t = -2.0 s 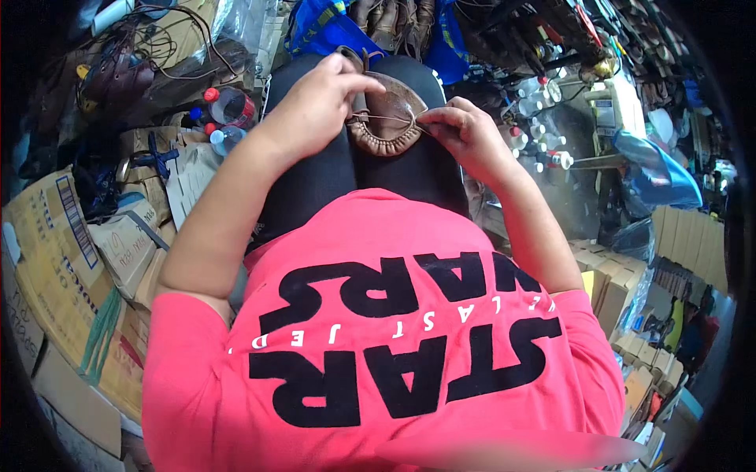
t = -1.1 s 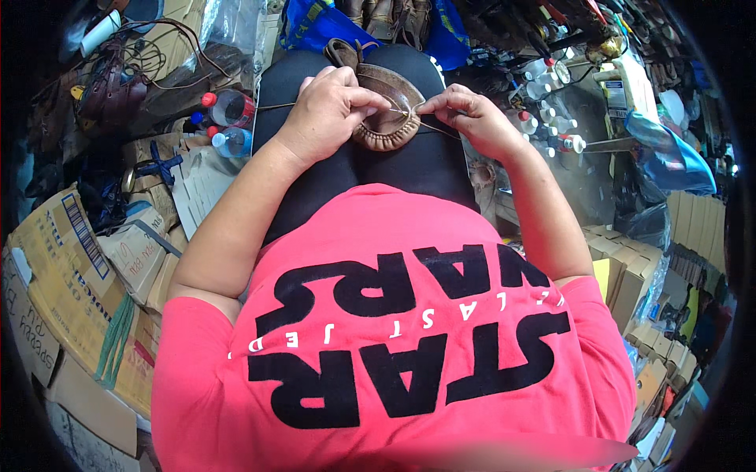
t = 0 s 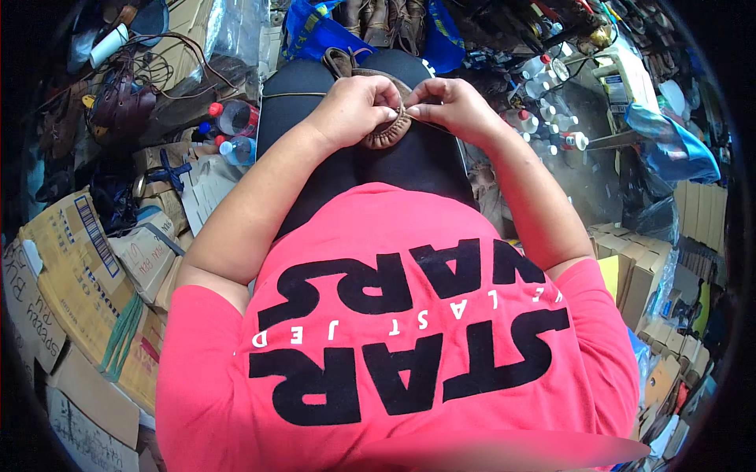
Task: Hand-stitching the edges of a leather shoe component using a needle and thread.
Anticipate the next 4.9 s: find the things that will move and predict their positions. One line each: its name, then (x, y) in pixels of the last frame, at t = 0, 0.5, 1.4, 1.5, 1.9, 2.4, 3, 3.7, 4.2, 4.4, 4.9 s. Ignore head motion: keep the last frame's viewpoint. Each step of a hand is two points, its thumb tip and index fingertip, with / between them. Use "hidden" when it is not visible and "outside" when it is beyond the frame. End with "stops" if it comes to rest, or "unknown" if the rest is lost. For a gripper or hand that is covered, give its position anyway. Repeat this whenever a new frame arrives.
brown leather shoe upper: (387, 118) (385, 110) (375, 101) (375, 101) (375, 101) (384, 102) (386, 103) (381, 103) (381, 101) (387, 104) (389, 110)
tan stitching thread with needles: (404, 111) (412, 116) (395, 111) (386, 107) (384, 95) (400, 108) (403, 106) (392, 107) (407, 107) (417, 111) (410, 109)
left hand: (392, 112)/(394, 106) (385, 94)/(391, 84) (324, 55)/(324, 87) (318, 73)/(328, 93) outside (372, 117)/(372, 103) (382, 108)/(382, 102) (370, 111)/(363, 105) (361, 108)/(358, 103) (389, 107)/(379, 106) (395, 103)/(381, 102)
right hand: (412, 115)/(409, 109) (423, 135)/(435, 120) (487, 96)/(488, 121) (487, 110)/(476, 127) (436, 113)/(431, 81) (422, 116)/(423, 110) (420, 114)/(422, 104) (415, 108)/(420, 102) (430, 107)/(437, 103) (450, 125)/(454, 122) (427, 108)/(425, 104)

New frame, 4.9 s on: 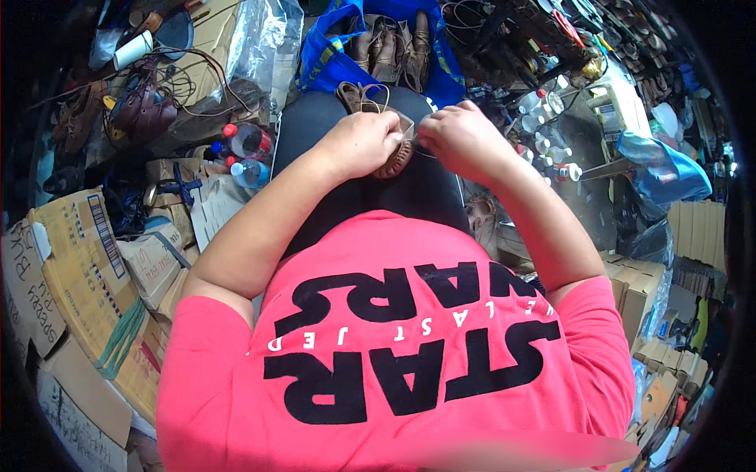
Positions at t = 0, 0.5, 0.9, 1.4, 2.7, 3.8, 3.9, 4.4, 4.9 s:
brown leather shoe upper: (395, 144) (380, 133) (380, 133) (380, 133) (385, 149) (377, 140) stops
tan stitching thread with needles: (413, 144) (389, 138) (387, 143) (389, 138) (410, 145) (381, 140) (382, 141) (388, 145) (421, 150)
left hand: (399, 137)/(387, 136) (267, 137)/(268, 137) (364, 177)/(356, 188) (126, 116)/(119, 100) (398, 149)/(408, 145) (206, 88)/(239, 82) (209, 83)/(229, 93) (189, 163)/(192, 126) (370, 164)/(368, 160)
right hand: (429, 143)/(427, 139) (494, 138)/(494, 138) (443, 130)/(439, 138) (556, 203)/(550, 200) (422, 157)/(419, 148) (538, 168)/(531, 163) (521, 176)/(527, 182) (565, 153)/(563, 144) (399, 144)/(405, 129)

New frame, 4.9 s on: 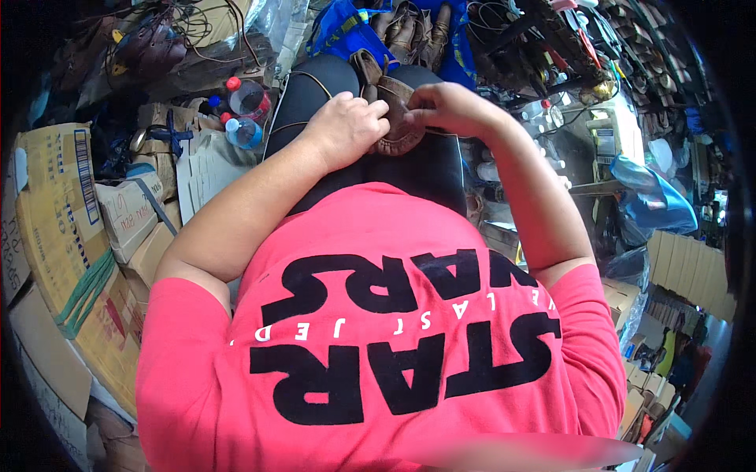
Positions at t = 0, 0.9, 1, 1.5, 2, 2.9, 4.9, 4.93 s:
tan stitching thread with needles: (428, 130) (422, 133) (431, 137) (410, 124) stops
left hand: (374, 136)/(373, 131) (398, 161)/(395, 142) (400, 160)/(395, 142) (414, 114)/(414, 109) (407, 117)/(419, 114) (404, 121)/(419, 115) (369, 128)/(381, 119) (374, 126)/(386, 117)
right hand: (407, 120)/(414, 108) (424, 136)/(426, 139) (440, 140)/(452, 148) (440, 134)/(431, 122) (432, 130)/(431, 127) (434, 126)/(433, 127) (444, 143)/(425, 126) (446, 142)/(425, 126)

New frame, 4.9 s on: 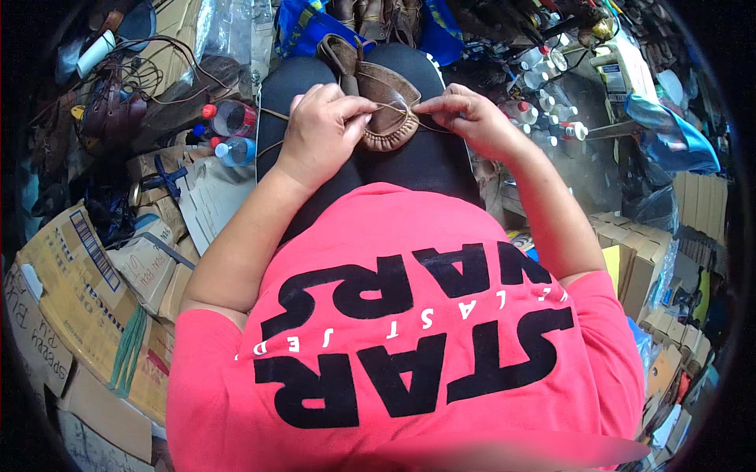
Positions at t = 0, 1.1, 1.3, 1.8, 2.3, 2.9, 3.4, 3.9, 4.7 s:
tan stitching thread with needles: (396, 109) (405, 111) (406, 107) (415, 104) (434, 96) (403, 107) (419, 107) (388, 99) (407, 103)
left hand: (359, 121)/(370, 110) (373, 118)/(386, 104) (383, 109)/(387, 100) (374, 107)/(371, 102) (389, 107)/(389, 102) (367, 118)/(370, 113) (332, 39)/(356, 69) unknown
right hand: (442, 120)/(416, 108) (428, 121)/(414, 106) (418, 114)/(407, 102) (429, 105)/(432, 105) (468, 81)/(472, 80) (433, 113)/(427, 109) (565, 36)/(552, 39) (578, 177)/(576, 170) (424, 110)/(416, 101)

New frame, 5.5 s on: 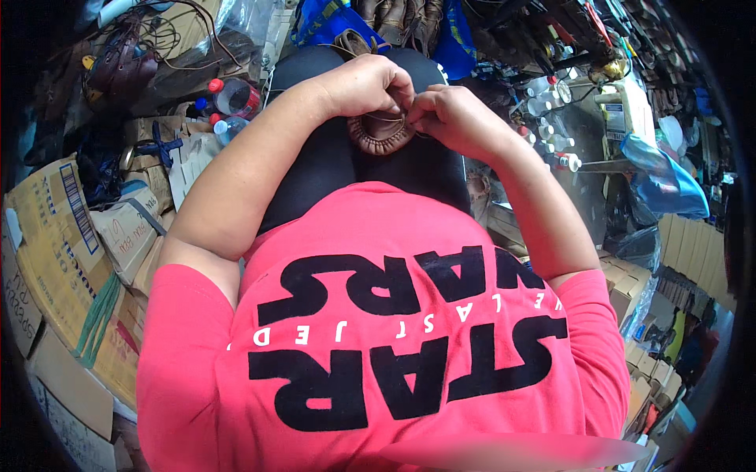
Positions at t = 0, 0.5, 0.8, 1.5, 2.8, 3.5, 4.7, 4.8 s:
brown leather shoe upper: (382, 120) (381, 100) (381, 100) (381, 100) (395, 86) (386, 90) (386, 97) (386, 97)
tan stitching thread with needles: (402, 118) (383, 101) (386, 102) (387, 101) (286, 130) (357, 128) (386, 109) (388, 101)
left hand: (392, 116)/(399, 104) (238, 54)/(253, 57) (236, 16)/(233, 56) (304, 30)/(297, 19) (400, 144)/(393, 124) (346, 136)/(346, 116) (309, 29)/(292, 65) (300, 24)/(294, 62)
right hand: (423, 126)/(412, 121) (614, 134)/(601, 109) (514, 159)/(526, 170) (465, 79)/(454, 50) (419, 109)/(438, 118) (427, 130)/(430, 122) (480, 89)/(479, 123) (484, 86)/(480, 116)

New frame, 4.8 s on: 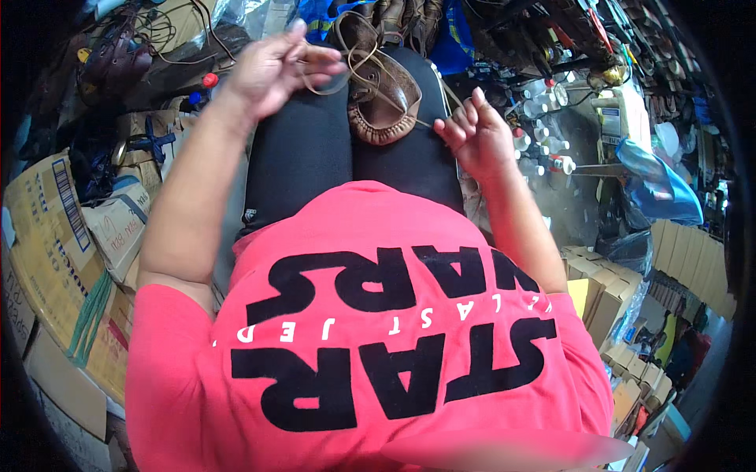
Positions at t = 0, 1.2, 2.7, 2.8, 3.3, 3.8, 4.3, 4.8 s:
tan stitching thread with needles: (384, 100) (409, 113) (406, 105) (405, 108) (389, 104) (397, 109) stops
left hand: (298, 19)/(290, 57) (383, 101)/(403, 89) (396, 99)/(401, 90) (390, 89)/(401, 80) (353, 107)/(366, 98) (362, 103)/(382, 99) (368, 109)/(387, 105) (366, 113)/(383, 102)
right hand: (482, 88)/(477, 118) (432, 126)/(429, 115) (422, 119)/(415, 107) (423, 120)/(418, 108) (434, 129)/(418, 113) (440, 125)/(415, 114) (435, 126)/(413, 115) (424, 128)/(411, 112)

